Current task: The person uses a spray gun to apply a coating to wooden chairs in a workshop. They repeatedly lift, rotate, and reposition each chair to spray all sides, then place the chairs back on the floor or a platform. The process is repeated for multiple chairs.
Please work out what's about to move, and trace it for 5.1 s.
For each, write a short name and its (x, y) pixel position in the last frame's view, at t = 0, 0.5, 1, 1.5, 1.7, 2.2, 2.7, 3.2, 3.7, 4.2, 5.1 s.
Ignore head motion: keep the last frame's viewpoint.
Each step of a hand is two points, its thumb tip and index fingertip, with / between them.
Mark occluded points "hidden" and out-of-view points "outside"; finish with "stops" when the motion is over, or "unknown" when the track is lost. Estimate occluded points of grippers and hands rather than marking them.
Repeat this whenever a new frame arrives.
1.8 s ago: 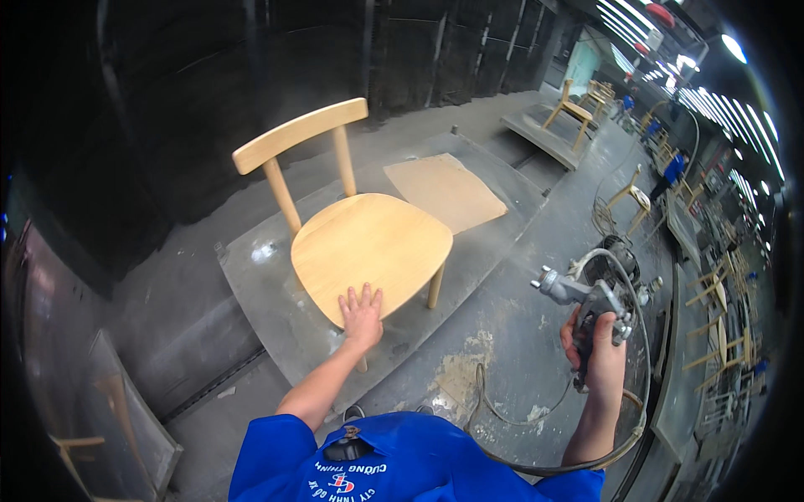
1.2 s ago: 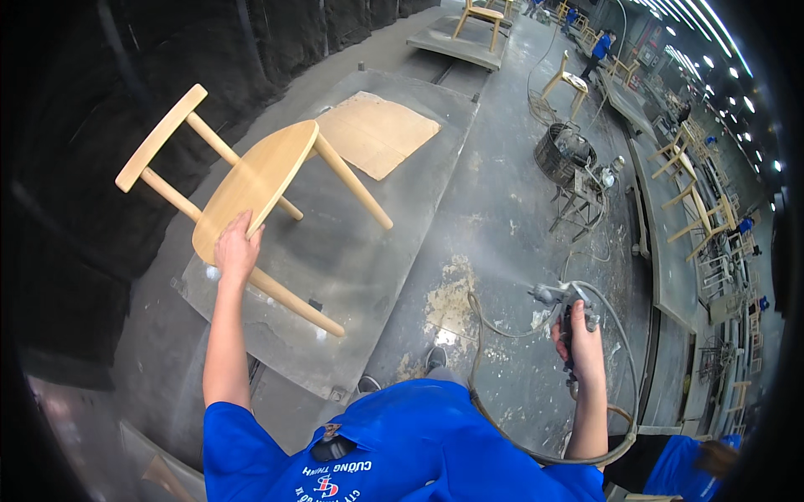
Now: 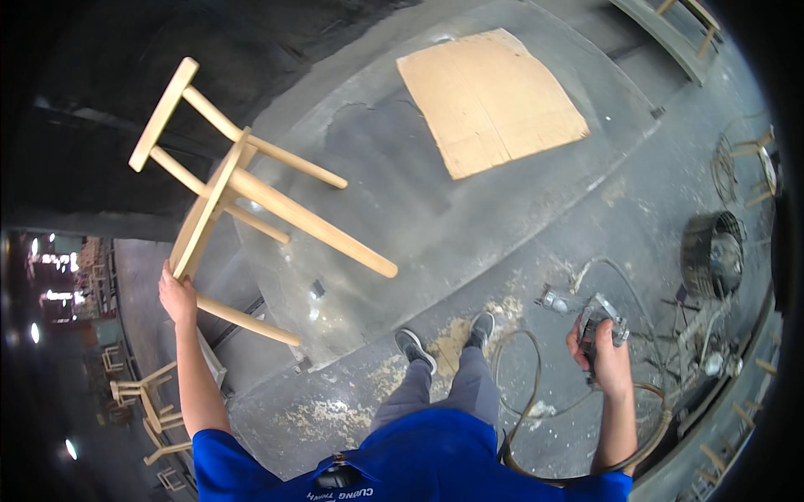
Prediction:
light wooden chair: (219, 201) (216, 201) (220, 179) (228, 207) (254, 229) (285, 247) (287, 237) stops
metal spray gun with hose: (590, 316) (501, 247) (424, 369) (358, 389) (382, 421) outside outside outside (268, 499) outside (197, 485)
left hand: (184, 279)/(166, 261) (182, 279)/(162, 262) (175, 245)/(167, 235) (199, 279)/(189, 257) (236, 314)/(223, 290) (258, 332)/(260, 312) (237, 402)/(239, 404) (272, 393)/(276, 390) (258, 380)/(263, 380) (260, 375)/(265, 376) (251, 373)/(258, 373)
right hand: (601, 318)/(575, 329) (507, 244)/(494, 270) (433, 363)/(427, 375) (359, 390)/(361, 394) (388, 430)/(383, 427) outside outside outside (264, 500)/outside outside (197, 481)/(203, 486)

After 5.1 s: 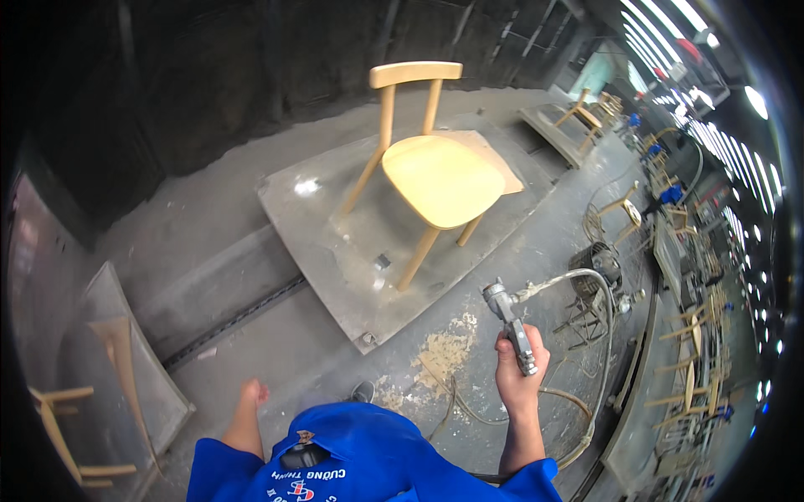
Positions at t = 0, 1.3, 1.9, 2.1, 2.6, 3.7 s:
metal spray gun with hose: (510, 321) (538, 209) (572, 236) (583, 280) (589, 348) (593, 273)
left hand: (256, 379)/(261, 382) (271, 358)/(275, 360) (276, 341)/(278, 345) (276, 336)/(278, 341) (310, 297)/(307, 303) (420, 338)/(416, 346)
right hand: (491, 338)/(506, 331) (540, 222)/(537, 228) (572, 239)/(563, 252) (592, 281)/(568, 295) (600, 351)/(574, 362) (600, 270)/(589, 284)

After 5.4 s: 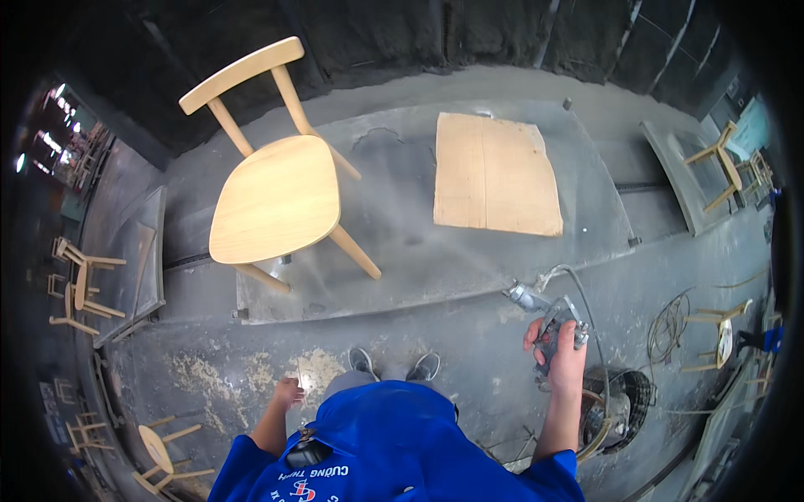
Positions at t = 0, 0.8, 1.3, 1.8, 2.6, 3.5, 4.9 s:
metal spray gun with hose: (553, 318) (435, 352) (390, 346) (226, 396) (145, 362) (106, 349) (81, 342)
left hand: (297, 378)/(299, 380) (287, 402)/(290, 404) (282, 408)/(286, 411) (269, 426)/(276, 429) (250, 436)/(255, 435) (220, 430)/(222, 431) (140, 399)/(140, 399)
right hand: (574, 318)/(542, 325) (439, 356)/(431, 351) (386, 349)/(391, 359) (224, 403)/(232, 398) (146, 368)/(147, 363) (106, 353)/(108, 348) (80, 346)/(83, 342)

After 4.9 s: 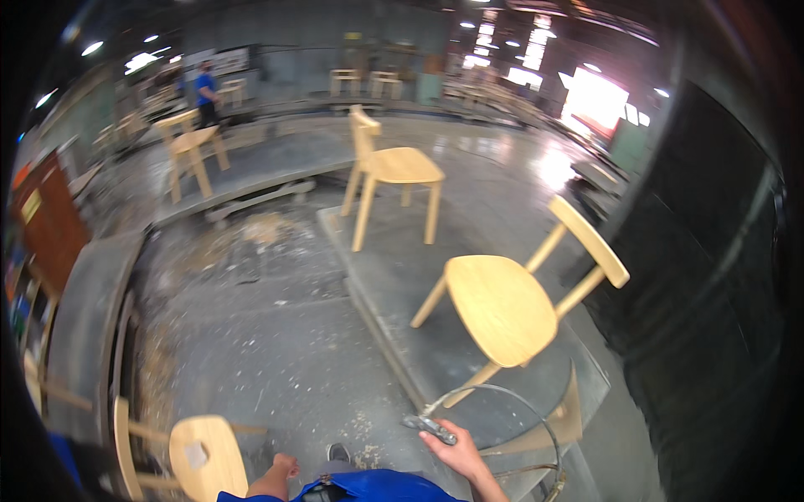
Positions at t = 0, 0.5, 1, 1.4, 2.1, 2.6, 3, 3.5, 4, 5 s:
metal spray gun with hose: (431, 428) (429, 412) (411, 393) (376, 376) (379, 398) (409, 413) (414, 405) (403, 394) (414, 397) (478, 415)
left hand: (296, 460)/(298, 463) (351, 370)/(354, 372) (347, 375)/(347, 379) (326, 372)/(327, 374) (350, 378)/(352, 383) (398, 380)/(400, 401) (414, 381)/(428, 408) (401, 362)/(417, 391) (403, 361)/(414, 394) (506, 375)/(513, 370)
right hand: (424, 436)/(430, 426) (422, 412)/(423, 412) (400, 389)/(411, 391) (367, 373)/(382, 377) (371, 398)/(386, 399) (399, 411)/(411, 410) (405, 405)/(412, 404) (389, 398)/(394, 401) (407, 400)/(398, 405) (475, 417)/(460, 422)

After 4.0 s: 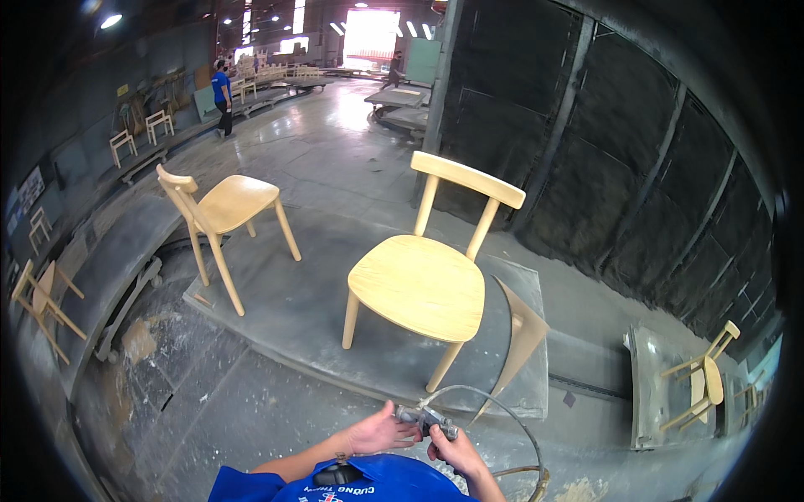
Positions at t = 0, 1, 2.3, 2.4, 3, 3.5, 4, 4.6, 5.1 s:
metal spray gun with hose: (428, 419) (486, 388) (478, 363) (485, 356) (504, 356) (507, 366) (508, 376) (502, 371) (523, 356)
light wooden chair: (417, 286) (425, 283) (400, 311) (385, 309) (399, 284) (465, 262) (482, 268) (494, 274) (508, 285)
left hand: (388, 398)/(419, 413) (465, 334)/(465, 325) (352, 269)/(353, 280) (351, 279)/(355, 290) (396, 303)/(398, 316) (465, 295)/(465, 304) (473, 278)/(470, 268) (479, 271)/(472, 267) (481, 257)/(472, 256)
right hand: (429, 427)/(421, 433) (487, 392)/(477, 404) (479, 361)/(470, 371) (485, 356)/(475, 365) (505, 354)/(490, 368) (504, 366)/(493, 383) (506, 376)/(494, 393) (501, 372)/(489, 388) (522, 359)/(507, 370)

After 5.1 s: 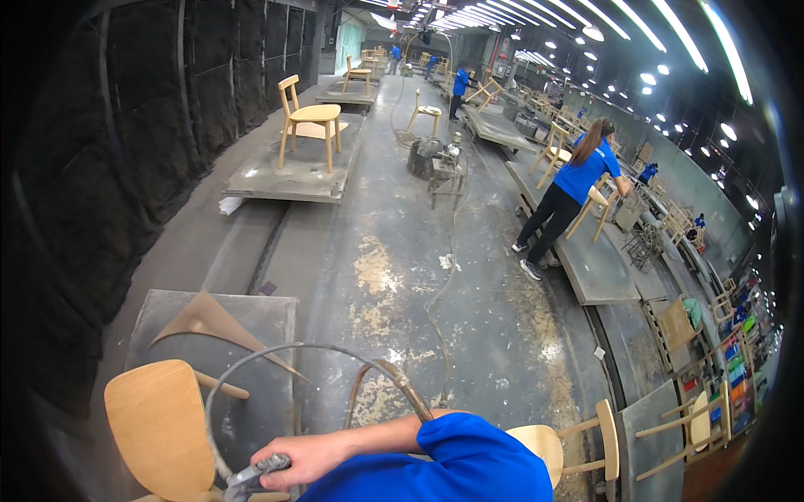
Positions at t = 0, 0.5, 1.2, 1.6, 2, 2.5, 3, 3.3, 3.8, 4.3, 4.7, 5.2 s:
metal spray gun with hose: (254, 474) (261, 468) (279, 455) (283, 444) (298, 444) (298, 435) (309, 399) (294, 406) (233, 431) (227, 434) (218, 413) (220, 411)
light wooden chair: (160, 427) (160, 413) (126, 439) (130, 454) (134, 457) (153, 493) (124, 456) (116, 439) (95, 415) (87, 400) (83, 391) (92, 384)
left hand: outside (181, 500)/(148, 494) (144, 406)/(120, 403) unknown
right hand: (261, 487)/(273, 485) (268, 478)/(281, 479) (300, 456)/(290, 460) (302, 431)/(296, 449) (304, 436)/(311, 452) (306, 423)/(313, 445) (316, 388)/(316, 408) (301, 394)/(306, 417) (243, 426)/(260, 440) (231, 436)/(243, 444) (222, 419)/(229, 425) (223, 420)/(229, 423)

